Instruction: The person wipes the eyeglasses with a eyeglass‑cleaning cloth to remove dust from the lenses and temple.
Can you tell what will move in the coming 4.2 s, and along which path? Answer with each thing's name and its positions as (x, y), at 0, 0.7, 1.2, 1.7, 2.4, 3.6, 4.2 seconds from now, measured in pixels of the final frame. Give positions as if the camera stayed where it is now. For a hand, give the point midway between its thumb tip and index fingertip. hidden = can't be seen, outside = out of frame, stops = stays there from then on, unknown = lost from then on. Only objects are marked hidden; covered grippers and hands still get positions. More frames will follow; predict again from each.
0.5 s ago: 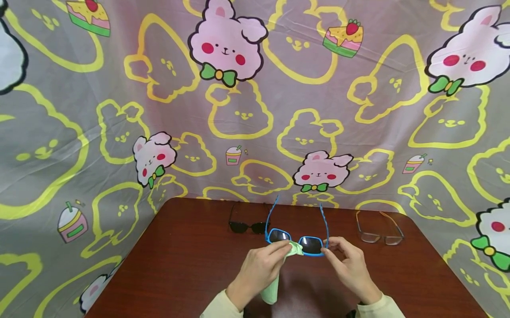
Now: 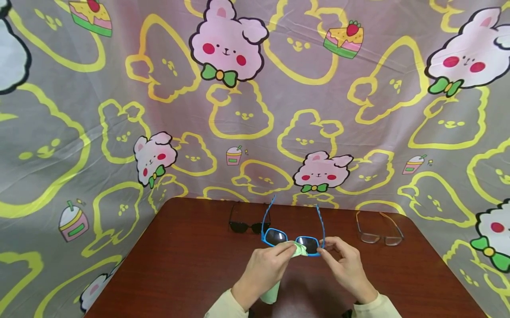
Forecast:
light green cleaning cloth: (275, 276) (275, 278) (275, 279) (275, 278) (279, 280) (283, 281) (285, 283)
left hand: (294, 253) (297, 260) (297, 258) (295, 258) (296, 256) (303, 255) (306, 257)

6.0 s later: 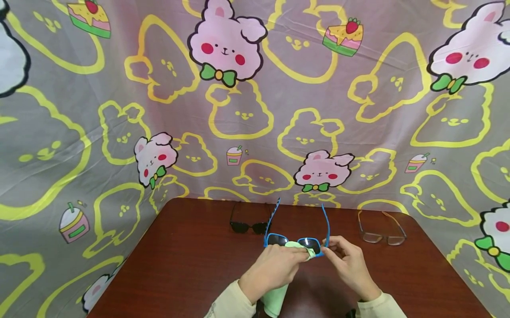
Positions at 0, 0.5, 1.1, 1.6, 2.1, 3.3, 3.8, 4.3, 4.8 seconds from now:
blue-framed sunglasses: (295, 240) (300, 238) (314, 233) (322, 233) (323, 233) (325, 231) stops
light green cleaning cloth: (279, 284) (271, 281) (264, 268) (256, 261) (254, 257) (250, 260) (249, 261) (248, 262) (240, 260)
left hand: (303, 263) (295, 258) (283, 244) (270, 238) (266, 238) (261, 238) (259, 239) (257, 239) (247, 237)
right hand: (322, 246) (326, 244) (338, 235) (345, 229) (345, 229) (347, 230) (347, 229) (348, 227) (341, 222)

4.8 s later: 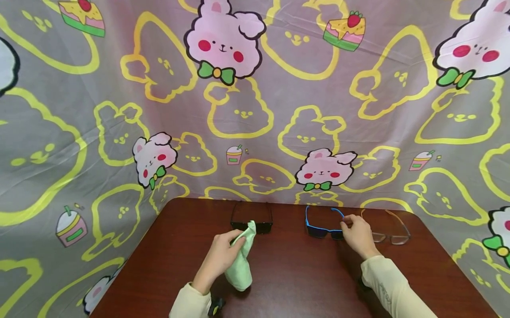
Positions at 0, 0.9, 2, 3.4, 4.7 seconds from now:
black sunglasses: (252, 224) (252, 224) (252, 224) (259, 232) (284, 241)
light green cleaning cloth: (241, 261) (235, 257) (232, 256) (229, 256) (243, 260)
left hand: (247, 239) (242, 236) (238, 235) (234, 234) (249, 232)
right hand: (343, 222) (289, 228) (270, 224) (278, 230) (307, 246)

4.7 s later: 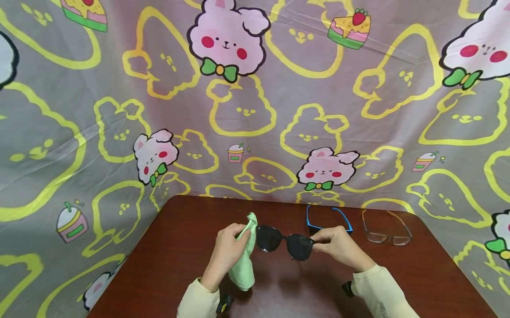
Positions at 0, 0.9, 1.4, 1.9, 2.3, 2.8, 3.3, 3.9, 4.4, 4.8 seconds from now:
black sunglasses: (285, 240) (287, 244) (289, 242) (292, 240) (296, 241) (298, 241) (298, 239) (299, 239) (296, 242) (296, 243)
light green cleaning cloth: (244, 259) (246, 262) (251, 264) (256, 260) (259, 252) (262, 251) (265, 253) (269, 254) stops
left hand: (250, 231) (257, 235) (259, 236) (261, 234) (266, 235) (267, 237) (273, 243) (277, 247) (276, 243) (276, 241)
right hand: (308, 245) (311, 248) (316, 244) (319, 244) (322, 244) (325, 242) (326, 241) (327, 239) (326, 243) (325, 244)

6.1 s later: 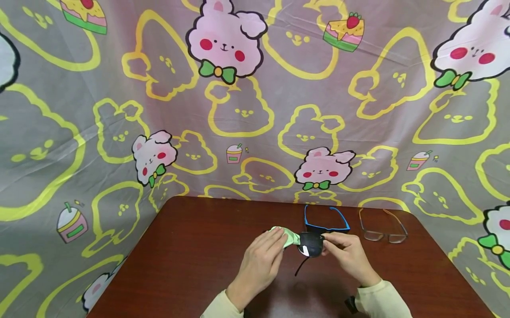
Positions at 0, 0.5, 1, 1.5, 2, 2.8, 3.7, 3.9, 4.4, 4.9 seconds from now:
black sunglasses: (296, 239) (294, 241) (293, 241) (292, 243) stops
light green cleaning cloth: (287, 238) (288, 239) (289, 240) (287, 243) (288, 245) (302, 245) (306, 247) stops
left hand: (286, 242) (288, 243) (290, 243) (294, 246) (297, 248) (299, 252) (305, 253) (306, 254) (306, 258) (308, 261)

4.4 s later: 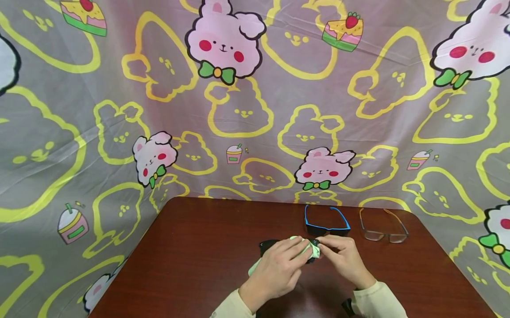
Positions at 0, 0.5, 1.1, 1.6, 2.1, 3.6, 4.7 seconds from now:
light green cleaning cloth: (307, 249) (307, 250) (291, 258) (270, 266) (259, 263) (261, 258) (265, 257)
left hand: (306, 258) (308, 261) (299, 255) (278, 235) (267, 231) (269, 240) (269, 240)
right hand: (317, 245) (317, 243) (323, 240) (324, 242) (326, 241) (327, 239) (322, 243)

